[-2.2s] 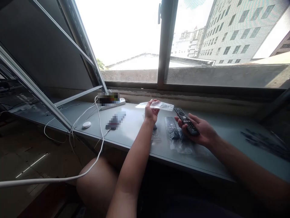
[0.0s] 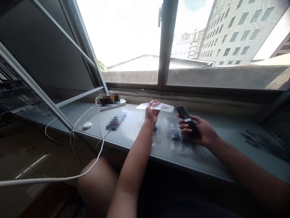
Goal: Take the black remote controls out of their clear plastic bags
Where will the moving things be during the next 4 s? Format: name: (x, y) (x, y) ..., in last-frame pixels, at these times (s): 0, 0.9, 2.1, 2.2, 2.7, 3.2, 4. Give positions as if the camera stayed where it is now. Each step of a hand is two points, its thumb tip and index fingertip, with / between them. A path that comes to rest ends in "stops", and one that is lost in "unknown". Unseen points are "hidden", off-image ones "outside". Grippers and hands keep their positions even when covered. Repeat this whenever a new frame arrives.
black remote control: (188, 122) (189, 115) (181, 118) (182, 118) (176, 121) (178, 119) (178, 115)
clear plastic bag: (155, 107) (156, 107) (152, 106) (152, 106) (155, 106) (161, 103) (168, 100)
left hand: (153, 101)/(155, 101) (153, 101)/(155, 101) (148, 102)/(149, 101) (148, 101)/(149, 101) (156, 100)/(158, 101) (173, 107)/(172, 109) (171, 104)/(168, 109)
right hand: (187, 118)/(179, 114) (182, 121)/(186, 115) (183, 120)/(181, 115) (184, 119)/(182, 114) (179, 122)/(176, 119) (179, 119)/(179, 117) (179, 119)/(178, 126)

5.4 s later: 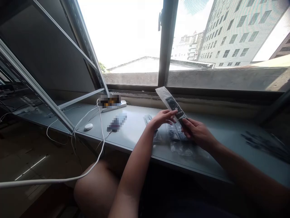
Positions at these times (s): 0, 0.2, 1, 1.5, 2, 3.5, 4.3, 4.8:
black remote control: (178, 112) (175, 113) (166, 108) (164, 108) (160, 106) (162, 106) (164, 109) (168, 124)
clear plastic bag: (171, 104) (168, 106) (159, 105) (159, 105) (161, 105) (163, 107) (167, 110) (169, 125)
left hand: (178, 111)/(176, 116) (173, 106)/(175, 109) (163, 101)/(163, 100) (165, 102)/(163, 102) (172, 107)/(169, 105) (176, 111)/(175, 110) (171, 105)/(172, 108) (165, 109)/(161, 108)
right hand: (182, 119)/(180, 125) (180, 121)/(180, 127) (182, 120)/(181, 119) (182, 120)/(178, 117) (180, 125)/(174, 120) (183, 122)/(177, 116) (183, 121)/(177, 115) (181, 127)/(174, 130)

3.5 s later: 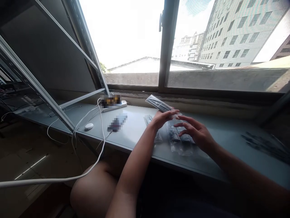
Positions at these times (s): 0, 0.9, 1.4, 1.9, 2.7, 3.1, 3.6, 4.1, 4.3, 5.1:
black remote control: (162, 107) (164, 109) (168, 124) (166, 128) (166, 130) (166, 131) (166, 133) (166, 131) (167, 131) (166, 123)
clear plastic bag: (163, 107) (167, 110) (168, 126) (167, 130) (166, 133) (166, 134) (166, 135) (166, 134) (167, 133) (165, 125)
clear plastic bag: hidden hidden hidden (188, 126) (188, 126) (188, 126) (188, 126) (188, 132) (188, 133) (185, 126)
black remote in clear bag: (174, 134) (174, 134) (174, 134) (174, 134) (174, 134) (174, 134) (174, 134) (173, 132) (173, 132) (171, 124)
black remote in clear bag: (184, 138) (184, 138) (184, 138) (184, 138) (184, 138) (184, 138) (184, 138) (181, 132) (181, 132) (178, 124)
black remote in clear bag: (153, 130) (153, 130) (153, 130) (153, 130) (151, 125) (154, 125) (157, 124) (158, 126) (158, 126) (156, 121)
left hand: (176, 111)/(175, 110) (171, 105)/(172, 109) (165, 109)/(161, 108) (164, 113)/(163, 109) (165, 114)/(162, 113) (169, 117)/(164, 115) (178, 123)/(175, 119) (179, 136)/(175, 126) (180, 139)/(176, 126) (174, 127)/(170, 117)
right hand: (183, 123)/(177, 117) (183, 121)/(177, 116) (181, 127)/(175, 131) (175, 142)/(170, 145) (175, 138)/(173, 142) (172, 143)/(167, 136) (174, 137)/(170, 133) (180, 143)/(174, 132) (178, 142)/(172, 131) (172, 131)/(167, 121)

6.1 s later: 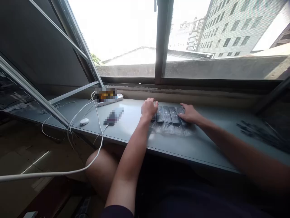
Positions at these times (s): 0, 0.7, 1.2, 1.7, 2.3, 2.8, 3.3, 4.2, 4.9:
black remote control: (182, 115) (178, 121) (173, 123) (172, 122) (173, 124) (174, 125) (174, 125) (174, 126) (176, 127)
clear plastic bag: (183, 119) (179, 125) (176, 129) (174, 126) (173, 125) (173, 124) (171, 121) (170, 119) (169, 117)
left hand: (157, 102)/(156, 101) (166, 101)/(166, 113) (170, 103)/(167, 114) (166, 99)/(161, 111) (167, 102)/(168, 112) unknown
right hand: (178, 115)/(181, 105) (172, 113)/(173, 115) (167, 119)/(168, 123) stops

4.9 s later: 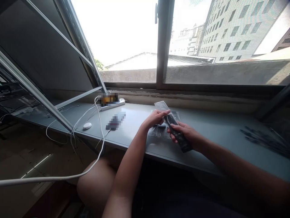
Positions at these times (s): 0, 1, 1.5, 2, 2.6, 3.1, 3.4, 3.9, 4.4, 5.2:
black remote control: (178, 133) (179, 135) (179, 133) (179, 133) (184, 128) (184, 128) (185, 128) (185, 128) (189, 125) (183, 131)
clear plastic bag: (170, 122) (167, 117) (165, 115) (163, 112) (161, 109) (159, 109) (158, 108) (158, 108) (155, 110) (159, 113)
right hand: (169, 125)/(169, 127) (169, 124)/(168, 128) (169, 124)/(168, 129) (169, 124)/(168, 130) (175, 118)/(171, 117) (176, 117)/(172, 112) (176, 117)/(171, 115) (176, 118)/(172, 115) (184, 110)/(179, 115) (175, 120)/(164, 122)

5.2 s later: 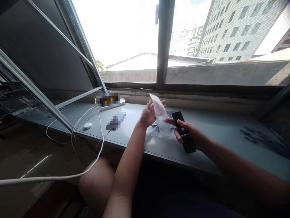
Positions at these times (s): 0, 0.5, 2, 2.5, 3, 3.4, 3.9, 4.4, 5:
black remote control: (184, 131) (182, 132) (182, 122) (184, 120) (185, 119) stops
clear plastic bag: (159, 113) (146, 117) (136, 121) stops
left hand: (155, 99)/(162, 101) (148, 113)/(147, 108) (150, 102)/(153, 106) (155, 106)/(157, 110) (158, 106)/(158, 111) stops
right hand: (175, 120)/(164, 122) (173, 121)/(167, 122) (182, 117)/(176, 115) (184, 114)/(178, 115) (184, 115)/(176, 115) (185, 115)/(178, 112) (186, 113)/(179, 111) (188, 113)/(181, 111) (185, 113)/(178, 112)

